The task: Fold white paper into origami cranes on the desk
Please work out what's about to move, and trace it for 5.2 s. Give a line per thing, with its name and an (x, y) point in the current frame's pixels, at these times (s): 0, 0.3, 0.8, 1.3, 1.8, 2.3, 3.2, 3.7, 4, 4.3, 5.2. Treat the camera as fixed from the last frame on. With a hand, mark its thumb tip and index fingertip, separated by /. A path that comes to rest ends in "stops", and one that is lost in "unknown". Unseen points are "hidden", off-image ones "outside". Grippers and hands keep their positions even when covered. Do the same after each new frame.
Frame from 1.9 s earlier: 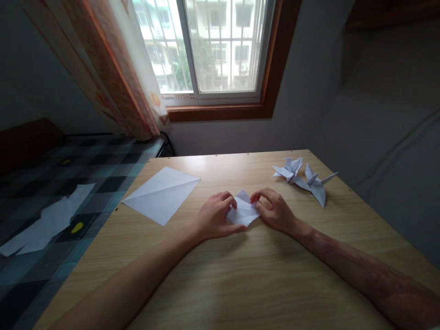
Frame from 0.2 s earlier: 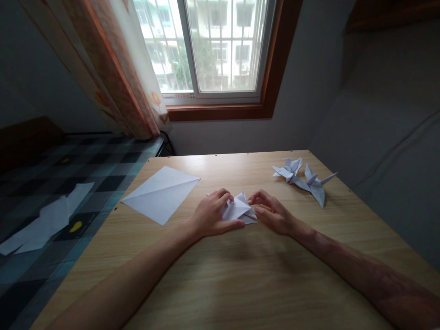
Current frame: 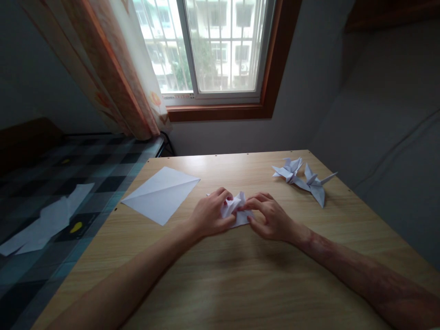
partly folded white origami paper: (237, 210) (231, 204) (225, 203) (223, 204) (222, 204) (223, 205) (224, 205) (221, 204) (220, 206) (221, 206) (222, 211)
left hand: (234, 214)/(233, 204) (225, 204)/(225, 201) (216, 194)/(218, 191) (210, 196)/(218, 192) (213, 192)/(211, 190) (201, 207)/(215, 205) (210, 216)/(214, 216) (210, 193)/(207, 192) (209, 192)/(210, 188) (211, 193)/(211, 193) (208, 208)/(207, 206)
right hand: (250, 218)/(243, 209) (245, 228)/(234, 218) (242, 238)/(229, 221) (243, 236)/(229, 221) (243, 236)/(230, 221) (244, 236)/(231, 221) (244, 236)/(230, 222) (244, 237)/(230, 222) (244, 235)/(230, 221) (245, 232)/(233, 222) (245, 222)/(241, 224)

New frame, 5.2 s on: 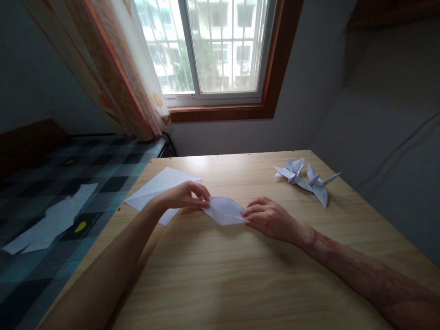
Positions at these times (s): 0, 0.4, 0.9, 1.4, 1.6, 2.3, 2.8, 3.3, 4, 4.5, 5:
partly folded white origami paper: (224, 211) (225, 212) (227, 212) (229, 215) (228, 218) (226, 214) (227, 216) (231, 230) (235, 233) (234, 226) (236, 209)
left hand: (210, 208)/(209, 206) (211, 210)/(209, 206) (214, 211)/(208, 209) (216, 212)/(209, 208) (220, 214)/(215, 208) (202, 212)/(205, 214) (211, 210)/(224, 210) (229, 220)/(227, 222) (236, 224)/(241, 221) (230, 240)/(241, 219) (231, 204)/(226, 204)
right hand: (247, 222)/(243, 225) (248, 219)/(243, 221) (249, 214)/(248, 217) (248, 214)/(245, 214) (247, 217)/(244, 216) (247, 217)/(244, 217) (247, 217)/(243, 218) (248, 216)/(246, 219) (249, 217)/(245, 216) (251, 211)/(254, 215) (252, 214)/(255, 218)

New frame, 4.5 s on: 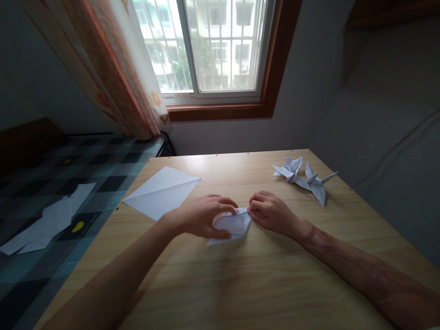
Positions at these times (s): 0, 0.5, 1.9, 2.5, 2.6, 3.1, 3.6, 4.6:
partly folded white origami paper: (233, 225) (235, 208) (239, 211) (242, 210) stops
left hand: (229, 239)/(240, 218) (229, 203)/(225, 203) (233, 204)/(237, 207) (237, 228)/(242, 208) (232, 225)/(243, 206) (235, 218)/(236, 217) (238, 214)/(234, 215) (243, 223)/(242, 215)
right hand: (249, 210)/(252, 214) (250, 213)/(253, 217) (247, 208)/(249, 206) (259, 201)/(252, 197) (261, 203)/(253, 200) (254, 208)/(254, 210) (253, 209)/(260, 212) (251, 216)/(247, 215)

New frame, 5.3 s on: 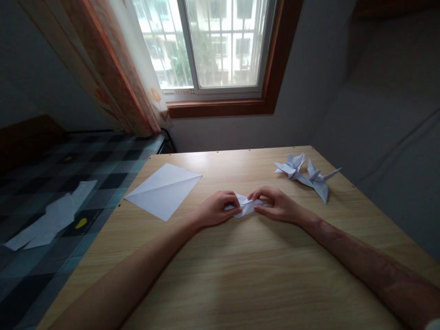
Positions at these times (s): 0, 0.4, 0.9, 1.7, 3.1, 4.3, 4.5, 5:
left hand: (243, 211)/(239, 213) (239, 211)/(235, 211) (239, 209)/(239, 210) (239, 216)/(237, 203) (225, 203)/(228, 205) (228, 200)/(229, 205) (228, 200)/(238, 199) (237, 209)/(239, 200)
right hand: (256, 207)/(254, 202) (257, 210)/(250, 201) (254, 213)/(243, 203) (257, 221)/(244, 211) (250, 205)/(244, 200) (248, 206)/(241, 197) stops

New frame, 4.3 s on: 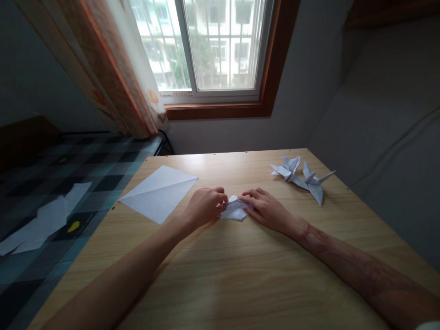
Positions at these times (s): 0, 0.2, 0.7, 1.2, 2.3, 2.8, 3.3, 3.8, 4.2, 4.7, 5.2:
partly folded white origami paper: (234, 209) (235, 209) (236, 209) (237, 210) (235, 206) (236, 211) (236, 219) stops
left hand: (224, 203)/(224, 208) (224, 203)/(233, 202) (233, 212)/(235, 203) (233, 215)/(237, 208) (227, 199)/(219, 202) (229, 204)/(229, 201) (231, 207)/(235, 207) (231, 218)/(239, 215) (228, 215)/(240, 216) (230, 213)/(242, 217) (234, 214)/(244, 218)
right hand: (244, 209)/(236, 200) (244, 209)/(236, 197) (244, 209)/(235, 197) (244, 210)/(234, 198) (243, 218)/(239, 204) (247, 208)/(245, 207) (250, 203)/(243, 198) (254, 205)/(245, 200) (251, 203)/(248, 206) (252, 210)/(249, 208) (257, 211)/(249, 209)

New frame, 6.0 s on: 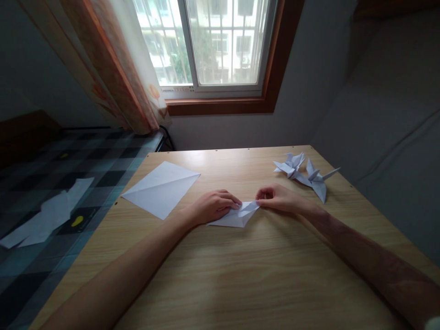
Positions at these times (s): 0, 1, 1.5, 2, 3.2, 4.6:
left hand: (233, 207)/(242, 212) (231, 206)/(240, 211) (239, 210)/(240, 208) (237, 210)/(248, 204) stops
right hand: (257, 204)/(257, 205) (261, 201)/(255, 203) (255, 201)/(251, 204) (254, 204)/(251, 203) (250, 205)/(247, 205) (252, 201)/(254, 205)

